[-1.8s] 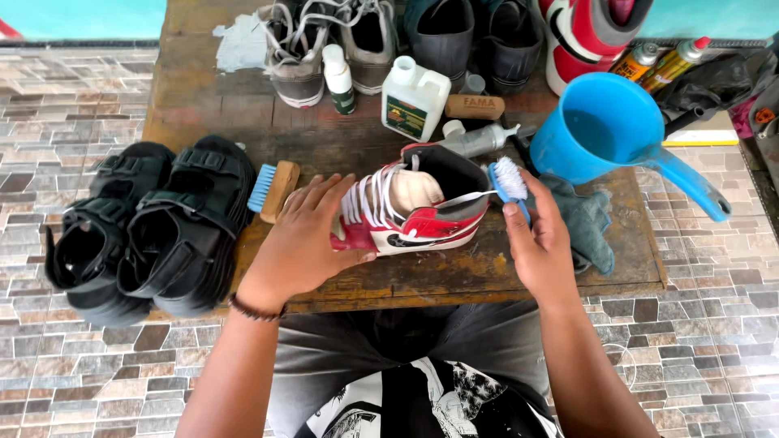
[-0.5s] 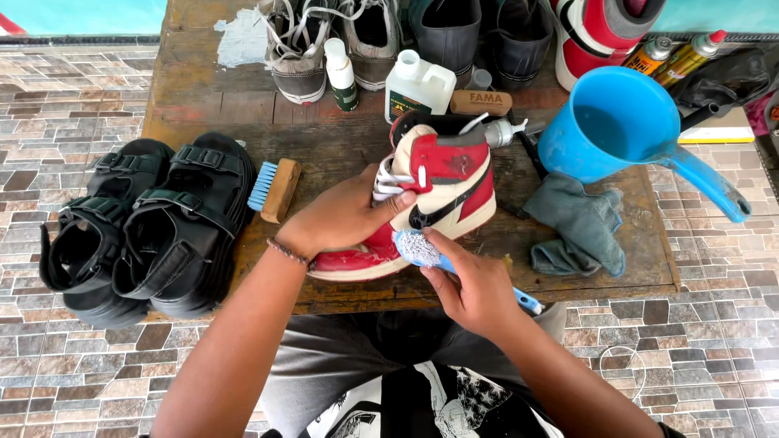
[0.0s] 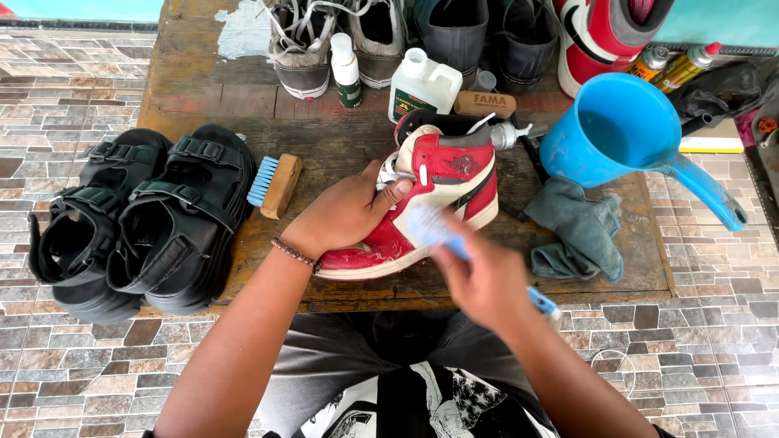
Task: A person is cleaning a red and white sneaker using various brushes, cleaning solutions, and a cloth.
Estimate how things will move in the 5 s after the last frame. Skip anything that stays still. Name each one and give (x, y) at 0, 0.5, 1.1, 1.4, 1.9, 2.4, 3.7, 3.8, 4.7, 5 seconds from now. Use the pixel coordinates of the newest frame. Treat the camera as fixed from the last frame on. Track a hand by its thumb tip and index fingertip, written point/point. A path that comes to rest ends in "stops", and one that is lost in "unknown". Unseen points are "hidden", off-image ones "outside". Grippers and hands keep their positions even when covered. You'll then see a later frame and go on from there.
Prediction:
red and white high-top sneaker: (420, 207) (419, 199) (418, 195) (414, 193) (414, 199) (425, 228) (370, 193) (378, 193) (407, 229) (394, 215)
blue long-handled scrub brush: (477, 259) (481, 266) (431, 293) (409, 299) (530, 251) (543, 227) (482, 180) stops
gray-green cleaning cloth: (578, 231) (578, 231) (578, 231) (578, 231) (578, 231) (578, 231) (586, 244) (602, 246) (476, 166) (434, 229)
left hand: (411, 175)/(392, 181) (405, 163)/(385, 163) (399, 168)/(392, 162) (397, 169)/(389, 162) (403, 163)/(389, 173) (396, 201)/(384, 206) (338, 201)/(358, 185) (339, 195)/(360, 183) (364, 217)/(390, 228) (346, 218)/(364, 224)
right hand: (442, 251)/(444, 215) (453, 267)/(460, 232) (396, 294)/(399, 253) (375, 300)/(374, 260) (502, 242)/(514, 210) (517, 219)/(525, 184) (607, 228)/(630, 222) (630, 227)/(649, 228) (477, 183)/(475, 156) (441, 253)/(435, 226)

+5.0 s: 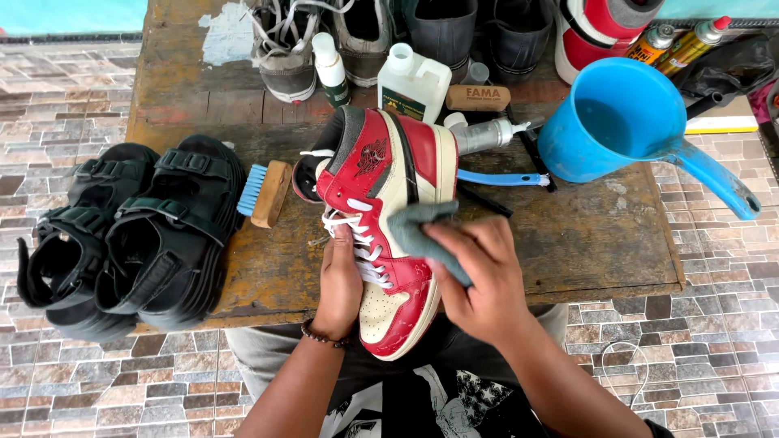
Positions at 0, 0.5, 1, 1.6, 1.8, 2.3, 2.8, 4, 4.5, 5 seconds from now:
red and white high-top sneaker: (387, 219) (377, 219) (378, 227) (382, 221) (387, 229) (383, 243) (403, 254) (409, 236) (399, 231) (394, 225)
gray-green cleaning cloth: (426, 234) (414, 377) (428, 181) (399, 333) (425, 286) (404, 197) (425, 218) (436, 268) (432, 275) (465, 264)
left hand: (336, 225)/(358, 229) (333, 227)/(358, 227) (336, 227)/(357, 222) (332, 230)/(355, 225) (343, 236)/(371, 220) (366, 248)/(387, 228) (387, 255)/(404, 228) (377, 241)/(388, 208) (357, 234)/(382, 211) (348, 230)/(371, 213)
right hand: (433, 259)/(426, 231) (425, 369)/(408, 338) (415, 197)/(425, 161) (410, 354)/(401, 331) (429, 301)/(424, 275) (408, 214)/(386, 184) (429, 237)/(413, 214) (422, 263)/(419, 243) (419, 275)/(421, 256) (448, 272)/(455, 254)

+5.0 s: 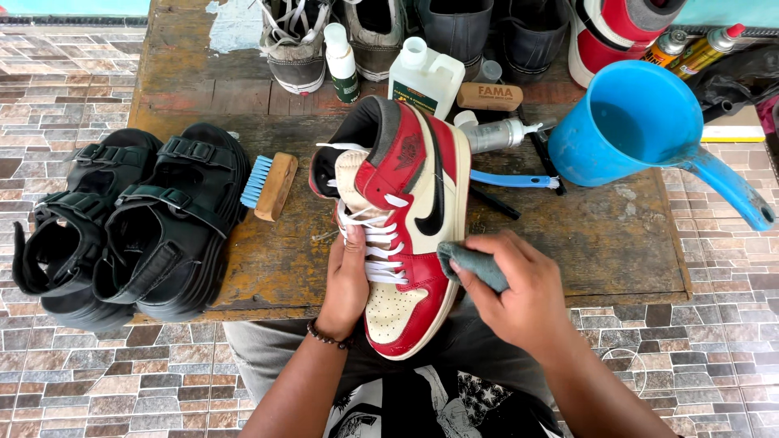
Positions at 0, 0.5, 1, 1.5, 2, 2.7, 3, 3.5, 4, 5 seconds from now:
red and white high-top sneaker: (402, 221) (382, 207) (368, 200) (357, 196) (382, 207) (379, 185) (396, 191) (340, 187) (342, 179) (356, 183)
gray-green cleaning cloth: (472, 264) (443, 300) (423, 316) (419, 330) (457, 160) (467, 201) (415, 294) (499, 204) (431, 267) (466, 270)
left hand: (355, 224)/(379, 208) (338, 214)/(363, 199) (326, 213)/(348, 198) (319, 207)/(345, 188) (339, 210)/(359, 186) (347, 209)/(327, 171) (306, 192)/(326, 145) (268, 181)/(315, 139) (291, 167)/(317, 141) (309, 176)/(294, 155)
right hand: (456, 271)/(464, 253) (435, 300)/(437, 283) (418, 320)/(420, 303) (413, 328)/(414, 313) (431, 157)/(444, 144) (430, 236)/(451, 183) (462, 223)/(449, 181) (512, 202)/(507, 178) (447, 290)/(419, 270) (458, 295)/(441, 280)

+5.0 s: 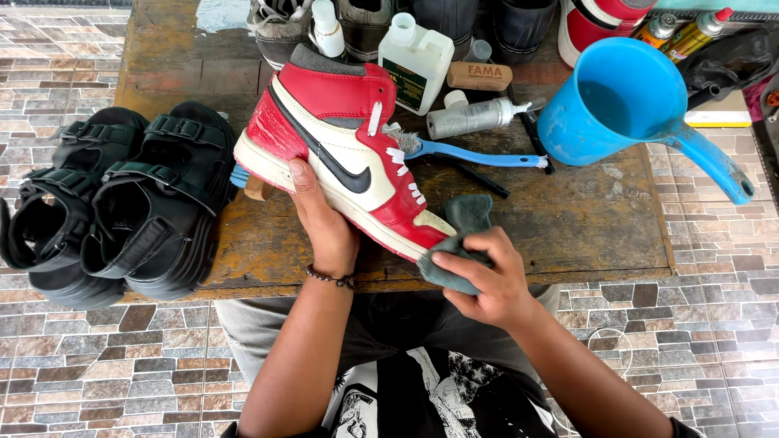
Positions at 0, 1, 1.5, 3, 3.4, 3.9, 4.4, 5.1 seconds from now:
red and white high-top sneaker: (347, 158) (351, 150) (361, 153) (437, 179) (432, 194) (425, 178) (435, 186) (436, 183)
gray-green cleaning cloth: (458, 246) (440, 255) (414, 245) (418, 223) (477, 208) (463, 220) (481, 206) (461, 238)
left hand: (299, 149)/(285, 131) (315, 156)/(279, 150) (304, 198)/(282, 154) (413, 267)/(381, 209) (417, 267)/(376, 202) (411, 253)/(366, 197) (386, 225)/(337, 175) (389, 212)/(368, 216)
right hand: (449, 271)/(433, 255) (427, 264)/(418, 256) (408, 249)/(398, 244) (421, 228)/(412, 202) (473, 194)/(479, 171) (465, 213)/(464, 189) (483, 203)/(490, 173) (458, 245)/(452, 222)

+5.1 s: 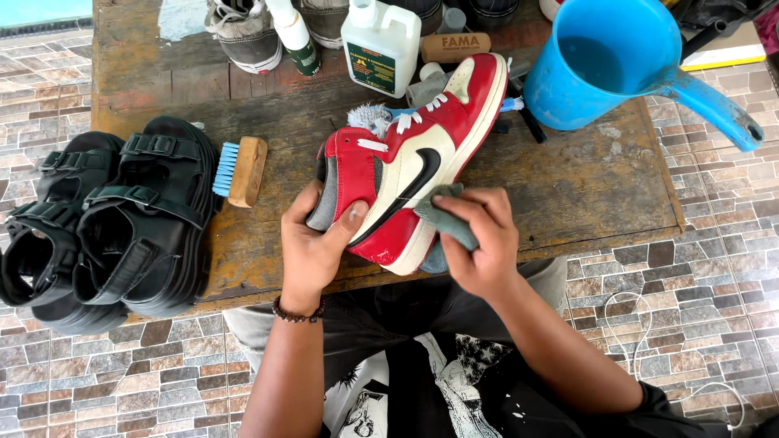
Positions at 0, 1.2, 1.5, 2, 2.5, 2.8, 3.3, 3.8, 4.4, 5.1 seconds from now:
gray-green cleaning cloth: (443, 221) (464, 207) (476, 178) (450, 246) (478, 220) (472, 224) (464, 224) (468, 224) (471, 229) (448, 164)
left hand: (367, 204)/(347, 210) (358, 211)/(346, 211) (353, 209)/(343, 212) (348, 205)/(338, 208) (343, 213)/(333, 212) (342, 222)/(326, 227) (350, 223)/(327, 232) (352, 220)/(334, 224) (352, 217)/(336, 217) (346, 204)/(340, 206)
right hand: (441, 229)/(432, 206) (465, 184)/(461, 159) (486, 148)/(482, 127) (446, 252)/(432, 233) (456, 182)/(452, 194) (450, 182)/(453, 202) (449, 184)/(461, 208) (454, 184)/(449, 203) (464, 191)/(451, 205) (440, 166)/(443, 151)

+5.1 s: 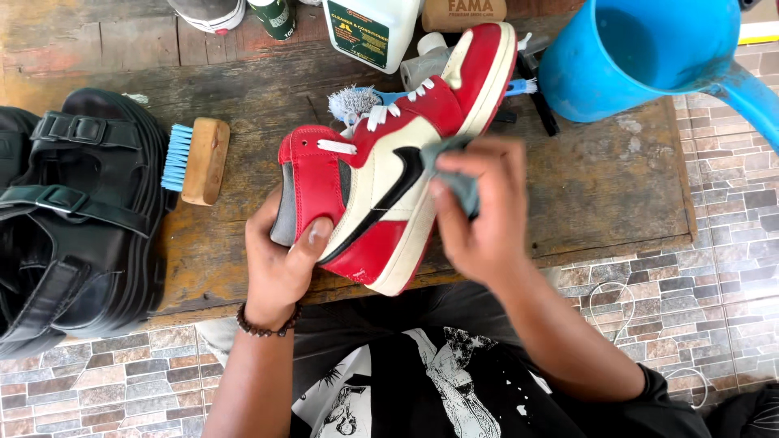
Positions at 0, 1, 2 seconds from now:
red and white high-top sneaker: (392, 164) (423, 215) (434, 170)
gray-green cleaning cloth: (455, 176) (455, 269) (395, 260)
left hand: (327, 218)/(320, 215) (306, 257)/(311, 277) (387, 296)/(365, 253)
right hand: (445, 178)/(449, 159) (445, 276)/(443, 255) (384, 286)/(371, 269)

